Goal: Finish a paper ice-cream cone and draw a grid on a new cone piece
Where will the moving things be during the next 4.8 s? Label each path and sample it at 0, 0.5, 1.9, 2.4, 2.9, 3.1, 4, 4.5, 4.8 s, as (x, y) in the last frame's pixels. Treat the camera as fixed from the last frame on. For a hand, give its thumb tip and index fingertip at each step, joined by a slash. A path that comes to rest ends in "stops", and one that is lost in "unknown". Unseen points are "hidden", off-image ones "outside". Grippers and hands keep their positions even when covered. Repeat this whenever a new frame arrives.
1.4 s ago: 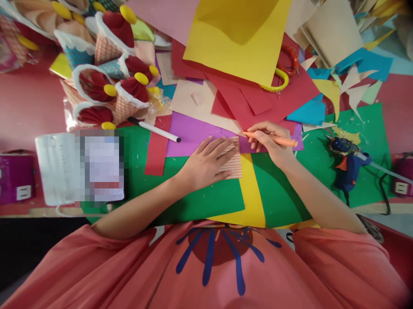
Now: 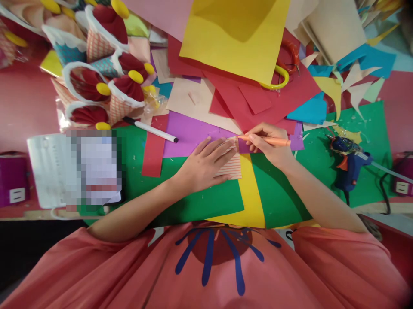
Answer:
beige paper cone piece with orange lines: (228, 159) (229, 159) (228, 159) (228, 156) (228, 157) (228, 157) (226, 147) stops
left hand: (230, 175)/(236, 150) (230, 175)/(236, 149) (232, 175)/(235, 147) (230, 171)/(234, 145) (229, 172)/(235, 148) (229, 173)/(237, 151) (224, 162)/(234, 146) stops
right hand: (248, 135)/(246, 139) (247, 135)/(246, 139) (247, 137)/(249, 144) (248, 136)/(246, 141) (253, 131)/(249, 136) (256, 128)/(249, 132) (251, 132)/(250, 138) (247, 135)/(246, 139) (248, 135)/(246, 141)

